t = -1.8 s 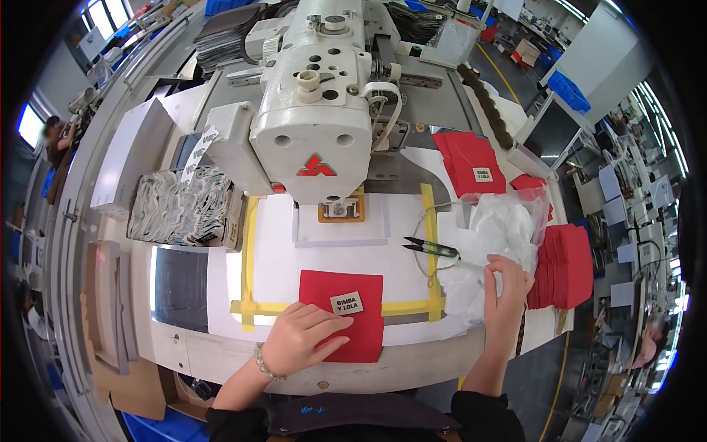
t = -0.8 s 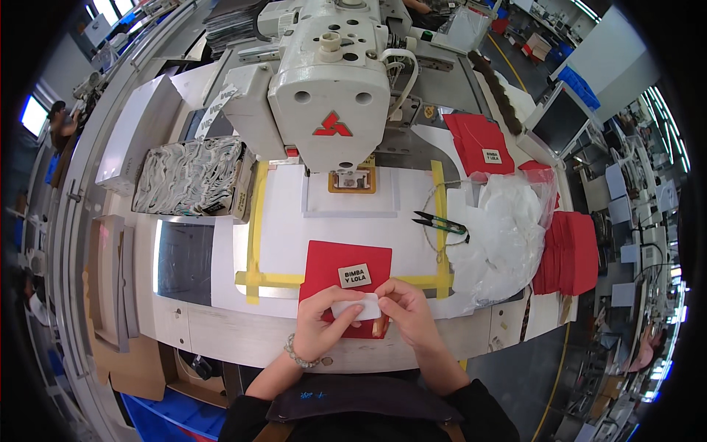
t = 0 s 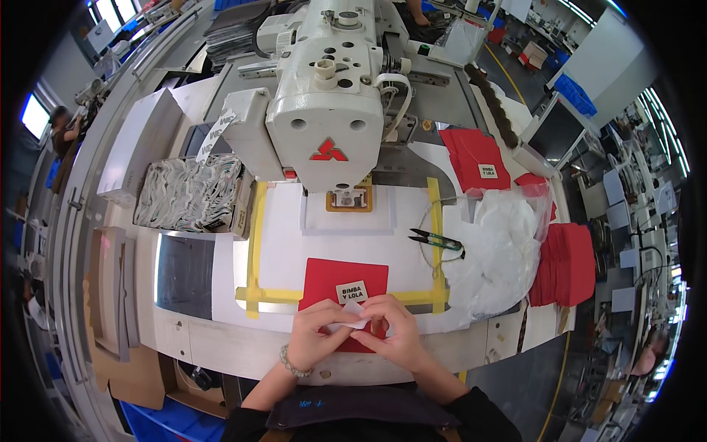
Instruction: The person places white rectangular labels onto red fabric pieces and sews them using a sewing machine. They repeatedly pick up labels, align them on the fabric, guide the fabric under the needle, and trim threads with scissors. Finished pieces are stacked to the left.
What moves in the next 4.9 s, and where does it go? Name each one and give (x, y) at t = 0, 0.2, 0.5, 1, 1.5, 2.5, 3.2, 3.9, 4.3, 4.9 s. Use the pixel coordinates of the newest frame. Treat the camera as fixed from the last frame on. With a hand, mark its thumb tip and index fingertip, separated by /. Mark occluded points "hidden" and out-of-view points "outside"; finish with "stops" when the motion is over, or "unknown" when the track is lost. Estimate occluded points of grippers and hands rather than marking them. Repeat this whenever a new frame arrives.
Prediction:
small white backing sheet: (353, 317) (347, 319) (347, 311) (336, 298) (353, 279) (348, 207) (349, 200) stops
small white backing sheet: (357, 319) (354, 315) (368, 310) (496, 233) (465, 235) stops
left hand: (350, 326)/(358, 316) (356, 332)/(357, 316) (351, 325)/(350, 299) (330, 302)/(326, 277) (345, 287)/(350, 260) (347, 269)/(357, 227) (350, 288)/(349, 228) (368, 261)/(363, 208) (367, 256)/(365, 204) (357, 274)/(359, 254)
right hand: (356, 330)/(362, 316) (361, 324)/(365, 316) (387, 306)/(388, 301) (496, 231)/(499, 221) (359, 286)/(363, 279) (376, 245)/(370, 227) (371, 242)/(365, 217) (370, 243)/(368, 221) (369, 243)/(367, 219) (388, 297)/(392, 281)

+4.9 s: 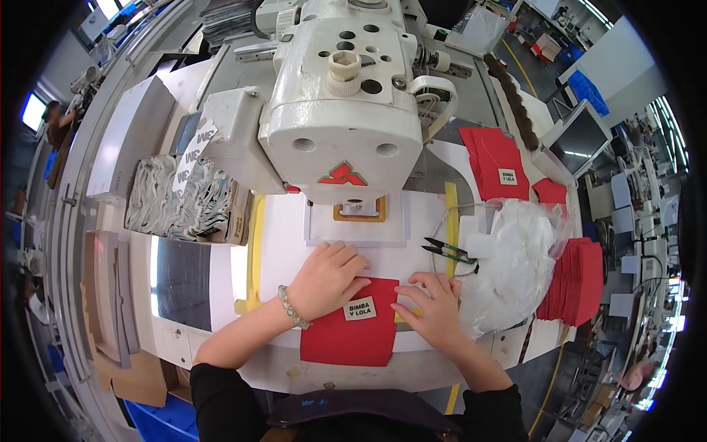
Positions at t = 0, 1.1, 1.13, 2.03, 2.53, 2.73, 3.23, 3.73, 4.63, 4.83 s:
red fabric piece: (349, 323) (349, 323) (349, 323) (349, 320) (349, 320) (354, 331) (410, 276) (427, 248) (396, 221) (372, 218)
left hand: (364, 286)/(367, 266) (331, 288)/(336, 274) (343, 290)/(347, 278) (373, 290)/(381, 285) (365, 297)/(368, 294) (357, 318)/(367, 307) (418, 312)/(445, 289) (380, 270)/(388, 261) (346, 251)/(358, 238) (332, 242)/(340, 228)
right hand: (396, 308)/(400, 292) (390, 308)/(403, 281) (391, 308)/(404, 282) (391, 308)/(402, 293) (396, 317)/(400, 308) (407, 339)/(400, 339) (430, 296)/(433, 263) (435, 281)/(453, 231) (419, 245)/(432, 188) (409, 247)/(406, 204)

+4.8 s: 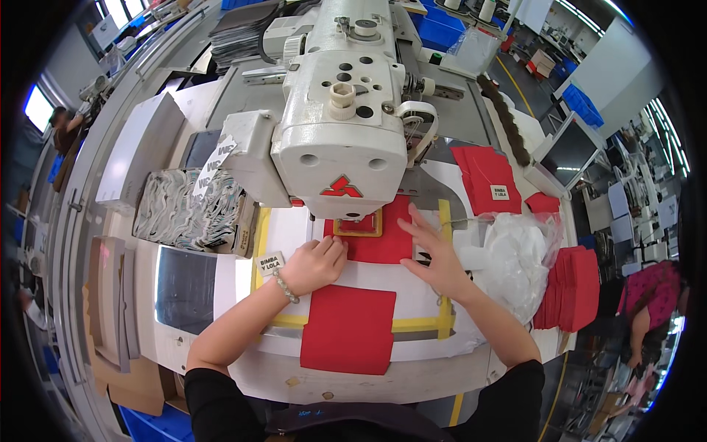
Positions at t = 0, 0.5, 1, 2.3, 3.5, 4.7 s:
red fabric piece: (370, 233) (357, 232) (354, 232) stops
left hand: (332, 257)/(340, 244) (323, 260)/(320, 242) (322, 265)/(316, 245) (317, 263)/(315, 254) (316, 263)/(314, 252) (276, 272)/(273, 242)
right hand: (405, 261)/(402, 220) (392, 261)/(386, 243) (391, 262)/(387, 242) (410, 263)/(400, 256) stops

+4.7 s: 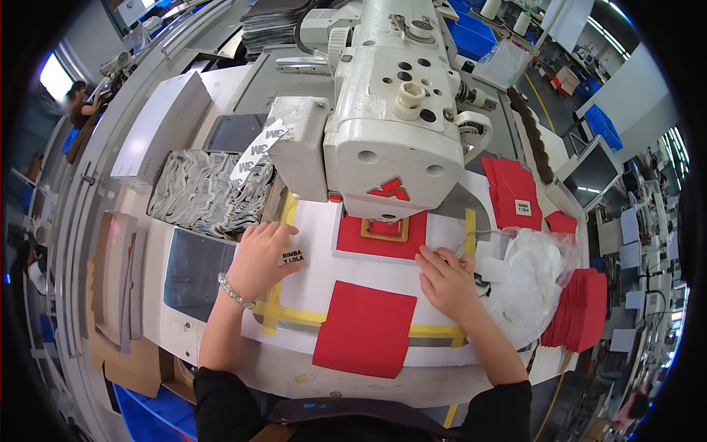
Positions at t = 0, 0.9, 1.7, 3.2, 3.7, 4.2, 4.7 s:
BIMBA Y LOLA label: (292, 256) (376, 250) (388, 228) stops
left hand: (296, 266)/(297, 234) (364, 269)/(374, 243) (380, 278)/(384, 237) (379, 275)/(381, 230) (370, 263)/(357, 213) stops
right hand: (424, 277)/(422, 259) (384, 249)/(383, 240) (392, 225)/(393, 220) (397, 253)/(393, 231) (388, 253)/(377, 231) (399, 251)/(385, 233) (400, 253)/(385, 235)

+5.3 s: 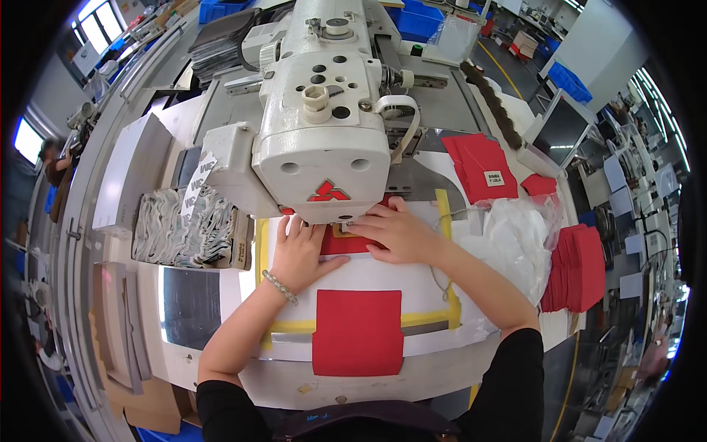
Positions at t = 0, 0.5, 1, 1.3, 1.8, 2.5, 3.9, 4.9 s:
left hand: (346, 260)/(323, 219) (342, 251)/(323, 216) (344, 253)/(323, 222) (330, 261)/(303, 222) (319, 255)/(317, 232) (331, 245)/(342, 233) (323, 247)/(335, 237) (319, 238)/(323, 230)
right hand: (371, 247)/(356, 233) (373, 239)/(359, 221) (374, 253)/(364, 227) (365, 267)/(354, 248) (367, 263)/(358, 248) (365, 261)/(356, 239) (363, 261)/(355, 247) (378, 255)/(373, 243)

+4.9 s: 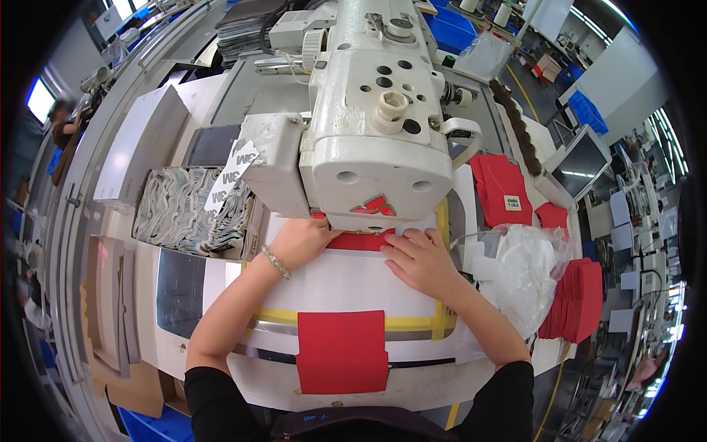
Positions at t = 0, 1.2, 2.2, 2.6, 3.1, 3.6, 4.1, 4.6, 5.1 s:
BIMBA Y LOLA label: hidden (373, 233) (362, 306) (324, 304) (307, 308) (295, 321) (274, 324) (225, 328) (225, 328)
red fabric piece: (358, 232) (371, 239) (361, 293) (317, 288) (292, 292) (284, 306) (270, 306) (230, 311) (230, 311)
green and black thread snips: (458, 281) (458, 281) (458, 281) (450, 277) (420, 268) (348, 278) (392, 267) (477, 257) (478, 270)
left hand: (333, 238)/(338, 230) (345, 267)/(341, 252) (327, 344)/(344, 331) (305, 342)/(318, 326) (290, 345)/(296, 338) (279, 359)/(287, 349) (253, 351)/(254, 347) (184, 340)/(185, 324) (322, 325)/(331, 310)
right hand: (391, 264)/(389, 251) (408, 258)/(408, 255) (414, 324)/(411, 321) (446, 283)/(450, 265) (427, 270)/(419, 248) (359, 273)/(342, 261) (387, 270)/(389, 250) (473, 263)/(481, 246) (487, 267)/(487, 257)

